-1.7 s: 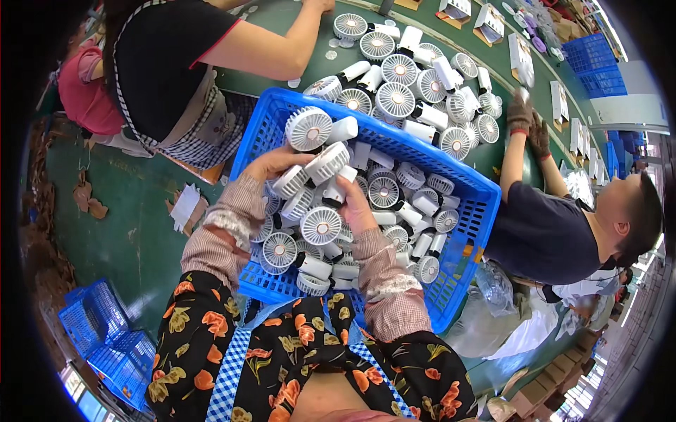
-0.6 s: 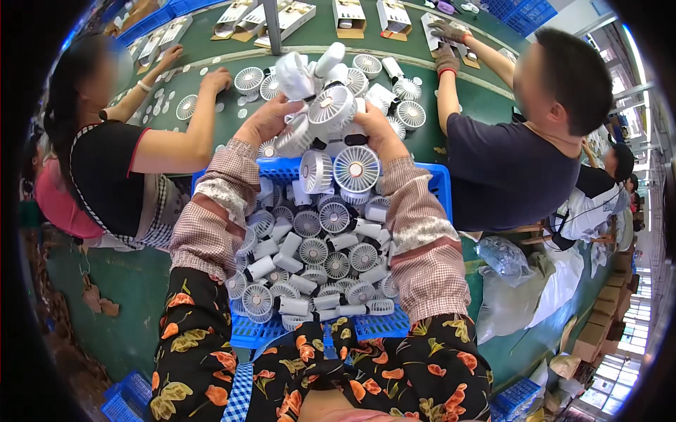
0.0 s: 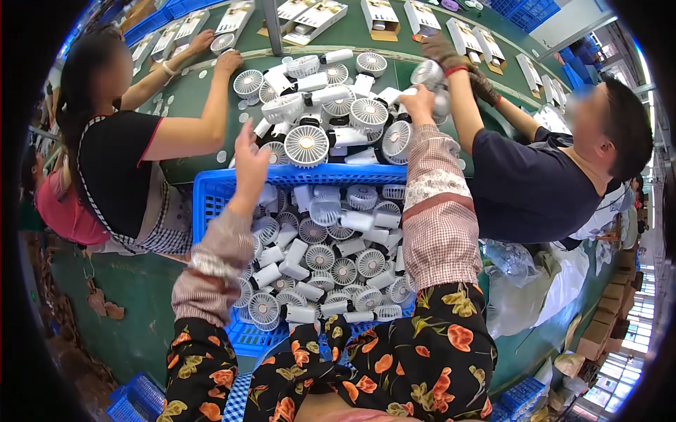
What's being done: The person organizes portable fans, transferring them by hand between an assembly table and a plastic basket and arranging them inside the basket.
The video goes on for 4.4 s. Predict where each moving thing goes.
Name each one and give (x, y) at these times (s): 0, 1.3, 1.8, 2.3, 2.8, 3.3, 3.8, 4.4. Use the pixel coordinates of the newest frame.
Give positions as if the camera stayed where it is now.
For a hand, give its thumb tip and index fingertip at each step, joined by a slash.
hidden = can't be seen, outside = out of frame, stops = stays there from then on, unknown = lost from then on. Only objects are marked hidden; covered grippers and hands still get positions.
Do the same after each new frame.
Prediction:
pair of white portable fans: hidden (356, 226) (383, 220) (355, 232) (362, 224) (356, 236) (318, 154) (294, 126)
small bunch of white portable fans: hidden (402, 253) (407, 266) (393, 275) (395, 275) (404, 277) (412, 186) (405, 133)
left hand: (270, 150)/(257, 123) (338, 240)/(345, 215) (382, 233)/(380, 213) (347, 249)/(343, 247) (368, 251)/(362, 227) (356, 256)/(350, 248) (319, 190)/(316, 174) (284, 157)/(269, 132)
right hand: (400, 97)/(412, 88) (391, 246)/(406, 228) (403, 262)/(421, 251) (384, 269)/(394, 257) (383, 272)/(391, 253) (397, 271)/(406, 253) (438, 163)/(423, 157) (399, 168)/(414, 149)

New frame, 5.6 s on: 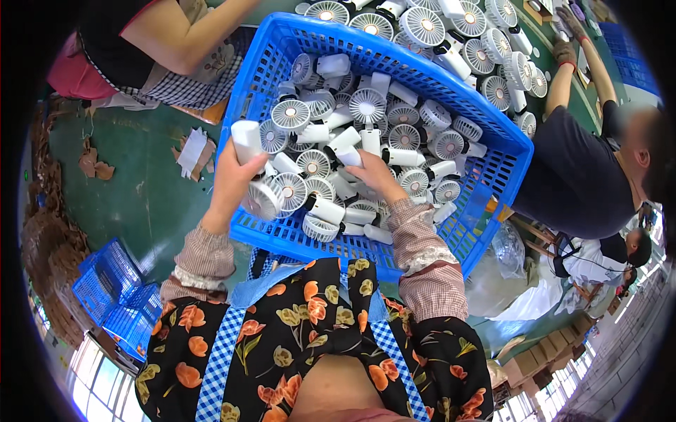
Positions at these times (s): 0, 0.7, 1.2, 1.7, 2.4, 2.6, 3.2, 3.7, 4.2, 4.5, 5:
bunch of white portable fans: (269, 177) (304, 185) (311, 184) (311, 182) (310, 177) (313, 175) (378, 66) outside outside hidden hidden
left hand: (267, 158)/(259, 140) (288, 188)/(279, 173) (294, 181)/(287, 166) (299, 177)/(298, 169) (299, 189)/(300, 179) (304, 192)/(304, 175) (354, 81)/(350, 58) outside outside (321, 70)/(320, 44) (321, 229)/(343, 216)
right hand: (347, 170)/(350, 157) (340, 182)/(331, 160) (339, 173)/(332, 160) (331, 163)/(328, 155) (327, 168)/(326, 151) (336, 171)/(337, 147) (421, 71)/(418, 38) outside (483, 3)/(508, 16) (457, 113)/(479, 98) (379, 234)/(380, 219)

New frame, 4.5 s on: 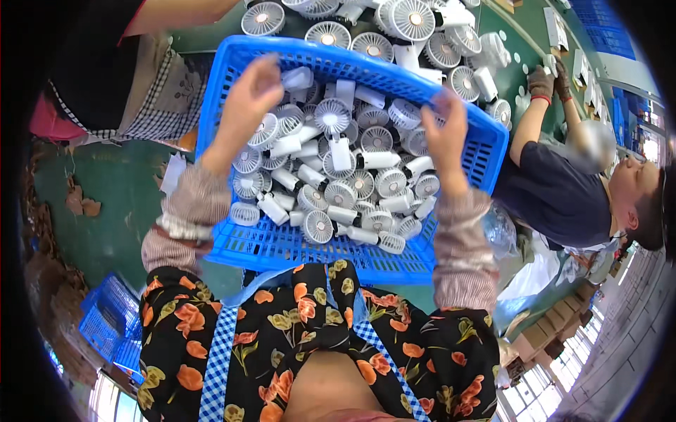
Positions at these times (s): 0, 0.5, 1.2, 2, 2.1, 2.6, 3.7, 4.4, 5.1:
bunch of white portable fans: (336, 219) (342, 222) (338, 194) (322, 202) (323, 202) (342, 196) (409, 9) (404, 30) hidden
bunch of white portable fans: hidden hidden hidden hidden hidden hidden hidden (377, 200) (378, 185)
left hand: (280, 93)/(275, 66) (307, 241)/(327, 226) (284, 179)/(281, 176) (316, 188)/(311, 185) (317, 187)/(315, 184) (337, 193)/(321, 173) (367, 31)/(348, 9) (314, 178)/(315, 166) (363, 164)/(363, 149)
right hand: (422, 112)/(443, 93) (364, 238)/(363, 224) (355, 206)/(358, 188) (333, 207)/(336, 178) (333, 207)/(337, 177) (364, 231)/(379, 173) (467, 35)/(459, 13) (401, 206)/(408, 198) (385, 194)/(390, 191)

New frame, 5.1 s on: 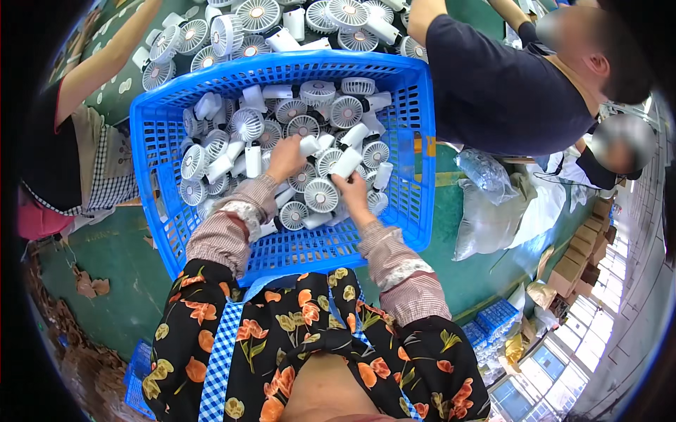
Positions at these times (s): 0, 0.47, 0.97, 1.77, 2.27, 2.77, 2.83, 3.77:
bunch of white portable fans: (325, 171) (326, 164) (327, 172) (321, 176) (315, 20) (288, 15) (288, 15) hidden
left hand: (301, 156)/(296, 142) (313, 159)/(309, 147) (317, 168)/(317, 156) (305, 171)/(307, 147) (277, 3)/(298, 6) outside outside (265, 195)/(255, 178)
right hand: (334, 177)/(340, 172) (343, 153)/(352, 143) (337, 156)/(340, 150) (321, 169)/(327, 131) outside (353, 73)/(373, 42) (360, 98)/(377, 70) (322, 214)/(321, 207)

